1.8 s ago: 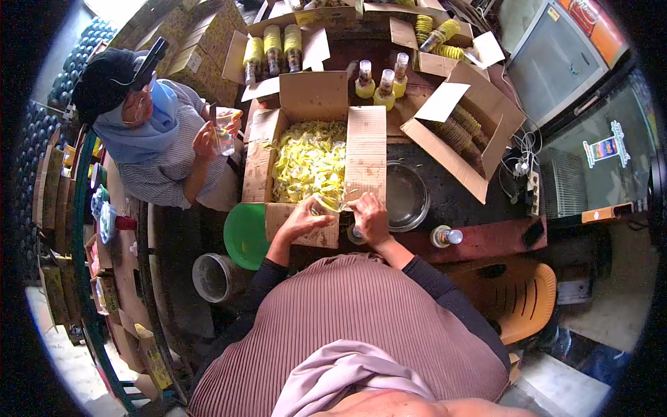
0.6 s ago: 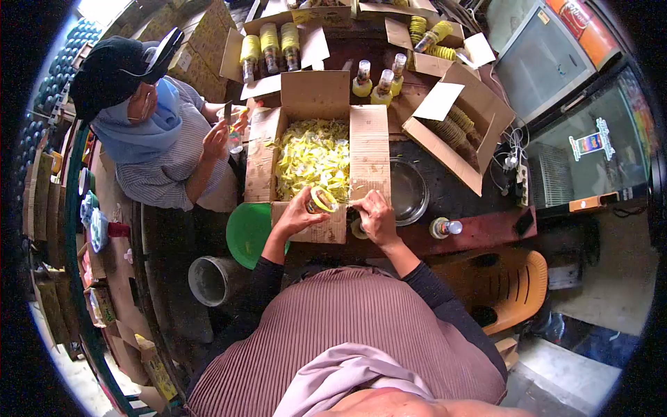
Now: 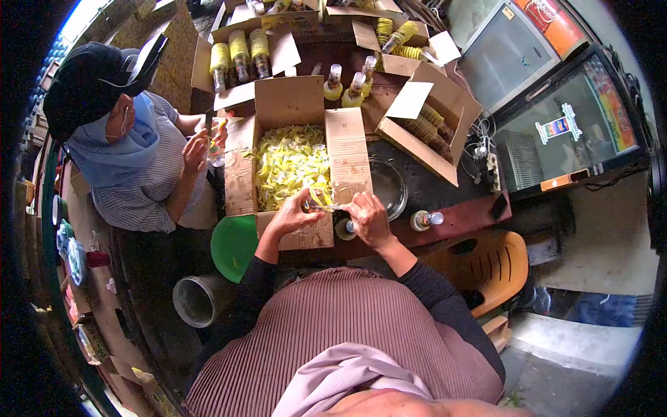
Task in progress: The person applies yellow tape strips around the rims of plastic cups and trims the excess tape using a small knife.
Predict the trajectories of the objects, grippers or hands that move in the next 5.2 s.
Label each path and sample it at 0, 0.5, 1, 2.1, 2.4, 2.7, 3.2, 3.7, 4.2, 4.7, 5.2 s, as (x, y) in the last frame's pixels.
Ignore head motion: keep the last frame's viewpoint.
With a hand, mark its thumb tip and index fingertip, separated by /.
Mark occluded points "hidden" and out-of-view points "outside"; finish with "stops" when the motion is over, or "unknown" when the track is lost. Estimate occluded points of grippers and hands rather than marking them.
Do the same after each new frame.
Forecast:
clear plastic cup with yellow rim: (316, 201) (318, 208) (315, 208) (332, 207) (340, 205) (332, 208) (319, 204) (313, 204) (310, 198) (310, 199) (309, 204)
small knife: (339, 207) (337, 214) (339, 210) (351, 204) (358, 199) (352, 204) (335, 202) (328, 205) stops
left hand: (324, 214)/(320, 197) (326, 218)/(324, 208) (321, 213)/(319, 200) (339, 215)/(331, 205) (347, 213)/(341, 201) (336, 213)/(328, 204) (325, 213)/(301, 190) (312, 211)/(309, 191) (315, 209)/(310, 188) (315, 207)/(313, 192) (310, 209)/(312, 203)
right hand: (348, 211)/(347, 208) (348, 220)/(345, 213) (348, 212)/(350, 214) (360, 206)/(360, 203) (366, 200)/(365, 198) (363, 204)/(359, 202) (346, 204)/(344, 202) (339, 206)/(340, 204) (339, 205)/(335, 202) (339, 201)/(339, 199) (335, 205)/(333, 201)

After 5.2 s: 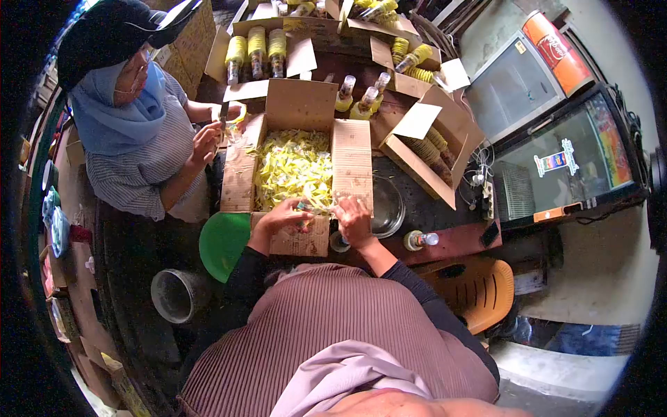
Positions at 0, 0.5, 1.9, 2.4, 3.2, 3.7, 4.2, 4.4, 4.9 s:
clear plastic cup with yellow rim: (310, 210) (315, 205) (315, 198) (307, 190) (323, 204) (328, 208) (332, 203) stops
small knife: (328, 211) (330, 209) (341, 199) (340, 201) (346, 210) (347, 209) (353, 189) (345, 207) (345, 198)
left hand: (310, 214)/(312, 209) (315, 216)/(315, 201) (316, 213)/(309, 185) (319, 204)/(292, 174) (328, 208)/(321, 207) (333, 215)/(327, 214) (336, 218)/(331, 213) (334, 215)/(328, 212) (332, 209)/(328, 208)
right hand: (337, 213)/(335, 209) (338, 209)/(338, 208) (351, 209)/(353, 207) (348, 214)/(349, 209) (348, 222)/(348, 215) (351, 221)/(349, 213) (359, 204)/(360, 201) (352, 214)/(351, 208) (355, 212)/(354, 206)

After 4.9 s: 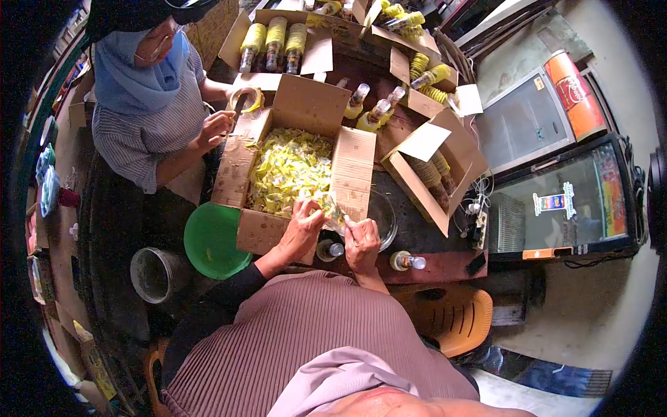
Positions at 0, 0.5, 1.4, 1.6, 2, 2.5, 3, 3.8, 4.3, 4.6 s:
small knife: (340, 212) (335, 211) (330, 214) (336, 198) (330, 210) (329, 204) (337, 212) (334, 210) (332, 216) (338, 211)
left hand: (325, 221)/(321, 219) (319, 222)/(319, 220) (318, 221)/(316, 217) (313, 209)/(313, 207) (312, 210)/(312, 209) (314, 214)/(314, 208) (324, 225)/(324, 222) (315, 218)/(316, 210) (318, 217)/(318, 213) (324, 224)/(326, 223)
right hand: (348, 227)/(348, 221) (339, 221)/(340, 218) (332, 221)/(333, 218) (338, 209)/(339, 208) (330, 219)/(332, 211) (333, 217)/(334, 214) (338, 217)/(339, 214) (336, 221)/(338, 218) (335, 224)/(336, 219) (339, 214)/(340, 210)

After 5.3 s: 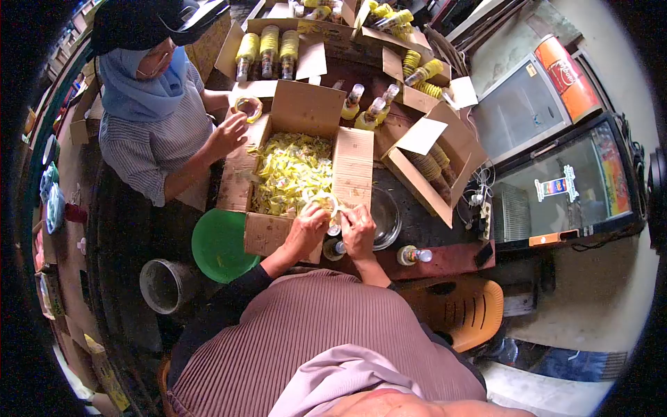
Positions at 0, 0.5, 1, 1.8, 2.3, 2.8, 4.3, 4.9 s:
small knife: (340, 210) (342, 217) (334, 210) (336, 213) (335, 195) (331, 211) (346, 199) (345, 204)
left hand: (327, 221)/(326, 216) (322, 217)/(323, 215) (322, 217)/(322, 210) (319, 213)/(318, 212) (317, 215)/(316, 213) (317, 213)/(317, 212) (319, 223)/(325, 214) (320, 219)/(309, 190)

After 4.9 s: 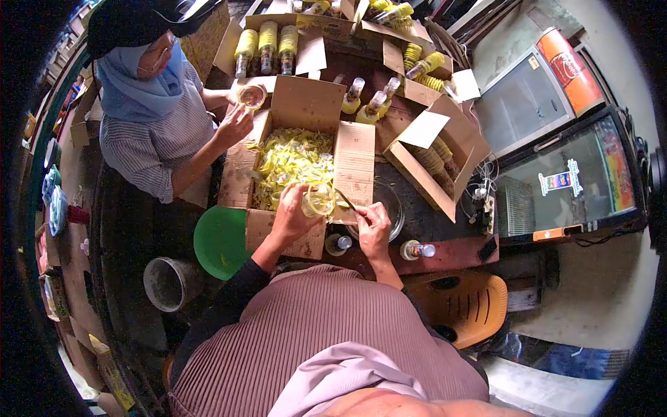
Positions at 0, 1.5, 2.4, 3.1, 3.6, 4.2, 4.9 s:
clear plastic cup with yellow rim: (317, 202) (314, 203) (380, 209) (418, 251) (424, 250) stops
clear plastic cup with yellow rim: (343, 243) (343, 243) (343, 243) (343, 243) (341, 243) (376, 247) (402, 247)
short stack of plastic cups: (337, 245) (337, 245) (337, 245) (337, 245) (336, 245) (359, 246) (359, 245)
left hand: (321, 215)/(309, 186) (317, 215)/(313, 196) (326, 212)/(323, 189) (305, 204)/(305, 190) (296, 204)/(292, 182) (347, 261)/(355, 226) (339, 256)/(345, 233)
right hand: (357, 214)/(358, 209) (354, 210)/(352, 206) (377, 226)/(392, 213) (416, 251)/(428, 243) (337, 253)/(345, 235) (390, 244)/(386, 239) (419, 247)/(418, 243)

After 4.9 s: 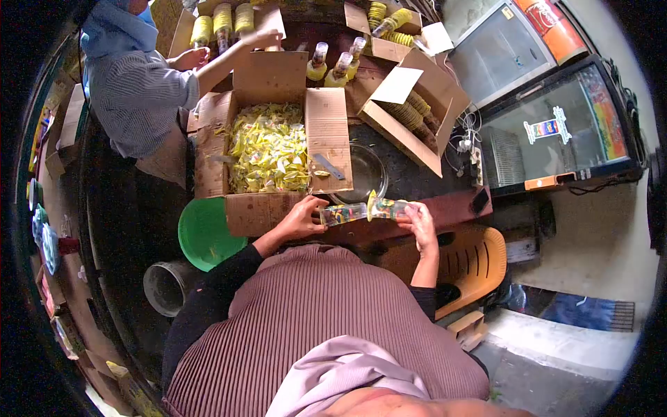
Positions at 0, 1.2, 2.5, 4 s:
small knife: (329, 167) (329, 167) (315, 171) (318, 173)
clear plastic cup with yellow rim: (390, 208) (319, 188) (270, 183) (277, 171)
short stack of plastic cups: (344, 214) (325, 217) stops
left hand: (324, 228)/(327, 202) (308, 207)/(294, 169) (280, 196)/(264, 171) (287, 188)/(265, 154)
right hand: (407, 207)/(406, 203) (321, 188)/(324, 172) (313, 184)/(319, 180) (325, 187)/(326, 182)

